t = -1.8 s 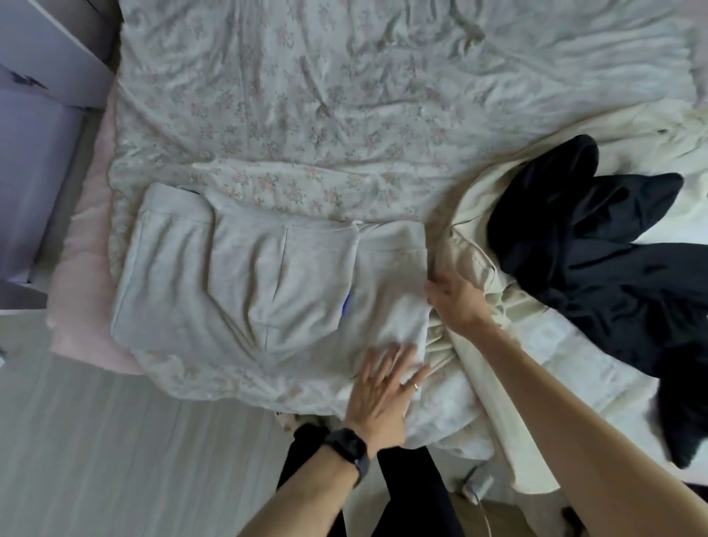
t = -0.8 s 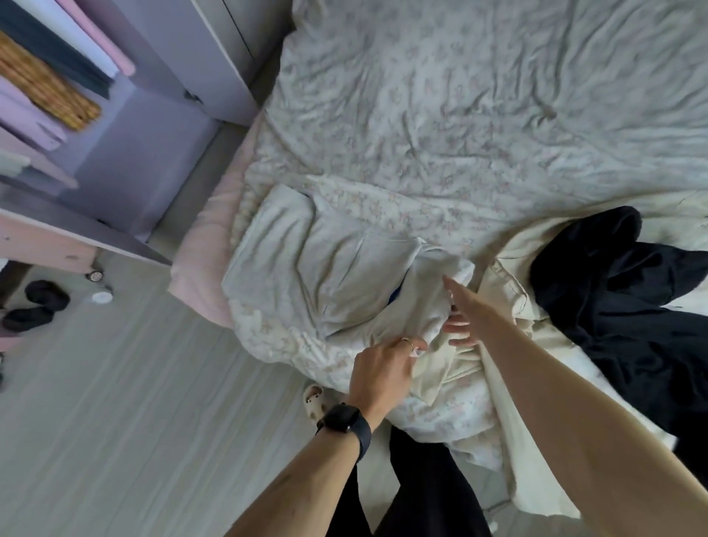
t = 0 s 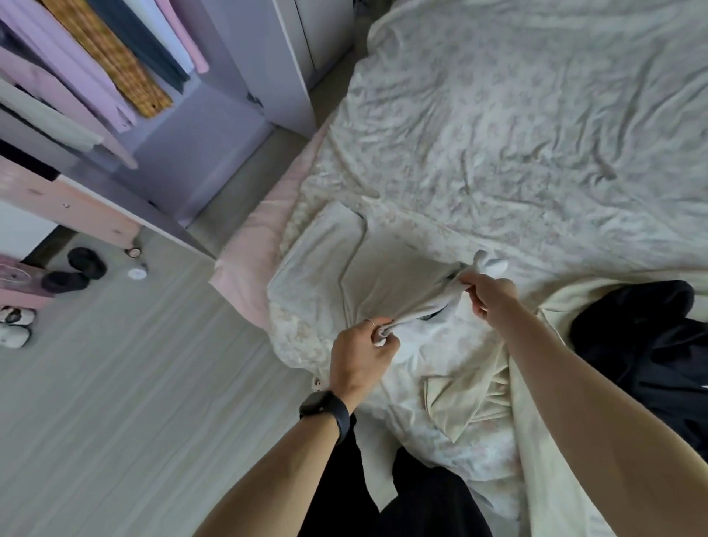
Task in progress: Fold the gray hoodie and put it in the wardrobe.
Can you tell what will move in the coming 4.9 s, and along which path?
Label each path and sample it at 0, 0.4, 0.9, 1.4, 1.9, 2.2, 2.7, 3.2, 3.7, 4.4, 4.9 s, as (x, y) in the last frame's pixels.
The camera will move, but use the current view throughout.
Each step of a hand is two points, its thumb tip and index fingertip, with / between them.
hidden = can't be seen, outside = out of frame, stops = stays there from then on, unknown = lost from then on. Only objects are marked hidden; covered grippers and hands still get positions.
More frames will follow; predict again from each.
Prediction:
light gray hoodie: (371, 282) (324, 266) (313, 271) (326, 263) (326, 265) (332, 262) (334, 257) (332, 259) (328, 266) (325, 264) (329, 269)
left hand: (389, 336)/(391, 320) (265, 289)/(269, 296) (258, 280)/(262, 274) (307, 225)/(306, 230) (300, 228)/(297, 231) (315, 222)/(311, 223) (308, 216)/(302, 224) (264, 287)/(261, 290) (232, 284)/(233, 284) (291, 241)/(287, 240) (336, 249)/(344, 229)
right hand: (459, 283)/(467, 287) (329, 225)/(333, 233) (301, 227)/(294, 227) (333, 195)/(341, 195) (352, 214)/(363, 206) (364, 271)/(367, 285) (365, 285)/(369, 304) (310, 314)/(329, 329) (335, 336)/(341, 342) (339, 278)/(358, 261) (348, 252)/(362, 233)

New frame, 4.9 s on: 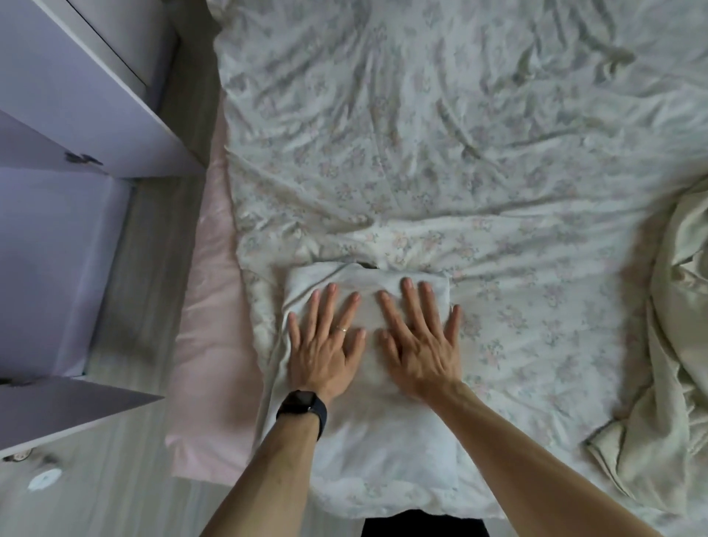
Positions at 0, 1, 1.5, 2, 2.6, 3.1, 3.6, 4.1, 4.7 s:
light gray hoodie: (371, 371) (359, 357) (369, 362) (269, 365) hidden hidden hidden hidden hidden
left hand: (359, 332)/(351, 295) (336, 348)/(298, 310) (328, 385)/(345, 367) (192, 444)/(210, 355) unknown
right hand: (384, 329)/(389, 290) (374, 375)/(422, 328) (387, 383)/(408, 346) (347, 390)/(319, 307) unknown

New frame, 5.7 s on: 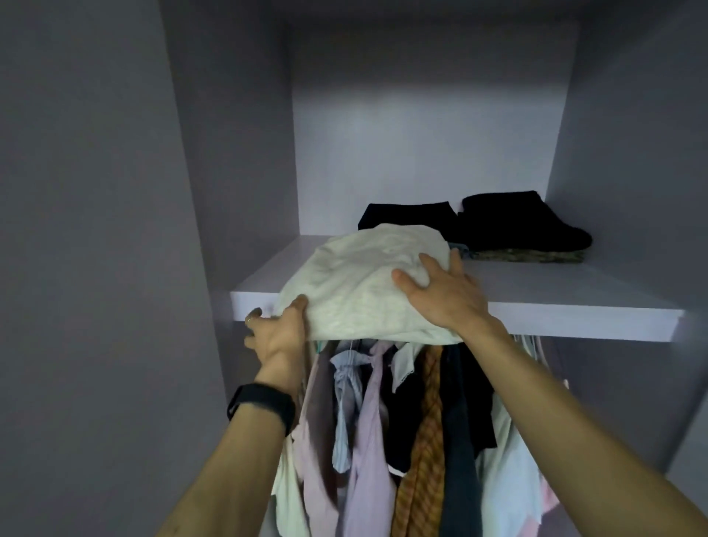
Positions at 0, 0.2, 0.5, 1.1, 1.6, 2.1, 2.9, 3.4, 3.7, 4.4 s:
light gray hoodie: (365, 282) (370, 286) (371, 280) (311, 245) (314, 231) (329, 247) (329, 249) (319, 225) (320, 225) (345, 234)
left hand: (304, 295)/(262, 311) (324, 289)/(322, 309) (320, 274)/(318, 254) (278, 228)/(275, 208) (289, 239)/(286, 230) (324, 215)/(321, 212) (322, 220)/(317, 227) (313, 231)/(302, 240) (311, 247)/(306, 233) (329, 301)/(317, 282)
right hand: (395, 271)/(421, 251) (401, 278)/(427, 254) (375, 322)/(394, 267) (310, 271)/(316, 258) (327, 238)/(341, 235) (331, 204)/(337, 202) (323, 228)/(326, 231) (322, 236)/(330, 221) (322, 254)/(325, 232) (357, 303)/(353, 284)

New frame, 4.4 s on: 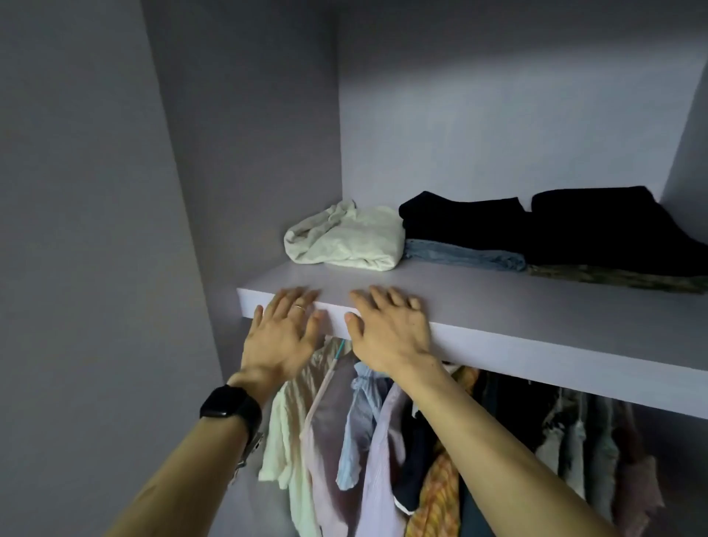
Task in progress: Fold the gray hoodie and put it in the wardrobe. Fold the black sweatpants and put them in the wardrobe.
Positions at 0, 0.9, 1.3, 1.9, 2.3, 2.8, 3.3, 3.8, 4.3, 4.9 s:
right hand: (352, 315)/(357, 293) outside unknown

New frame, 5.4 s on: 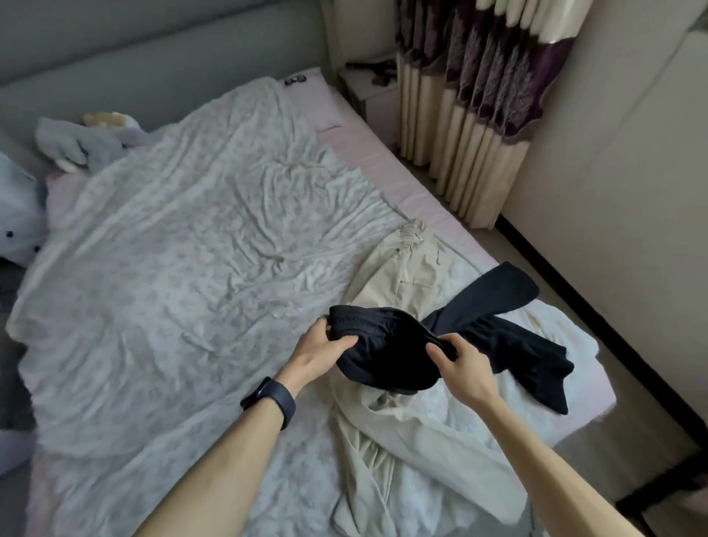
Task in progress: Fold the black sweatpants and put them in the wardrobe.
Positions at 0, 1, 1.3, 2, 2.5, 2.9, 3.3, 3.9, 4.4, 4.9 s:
black sweatpants: (431, 343) hidden hidden hidden hidden hidden hidden outside (104, 389) (183, 411)

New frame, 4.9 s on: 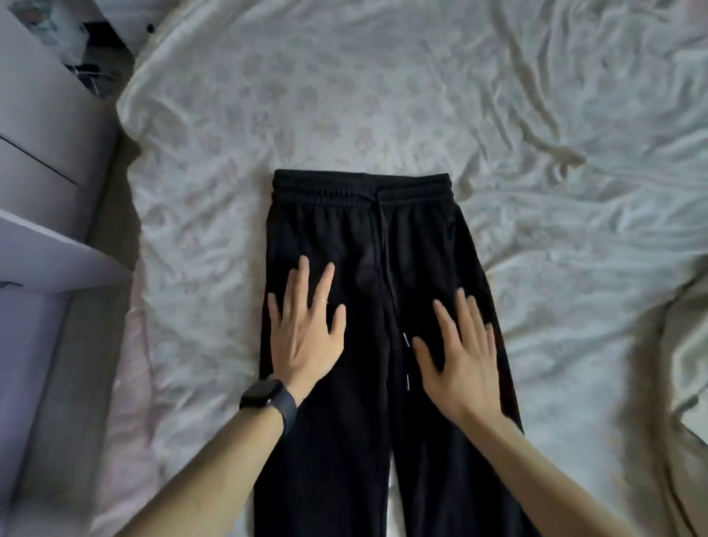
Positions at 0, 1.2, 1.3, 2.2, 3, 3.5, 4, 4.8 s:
black sweatpants: (385, 371) (405, 478) (404, 479) (417, 516) outside outside outside outside
left hand: (340, 310)/(329, 269) outside outside outside outside outside outside outside/(264, 530)
right hand: (420, 343)/(438, 305) outside outside outside outside outside outside (394, 536)/(395, 505)

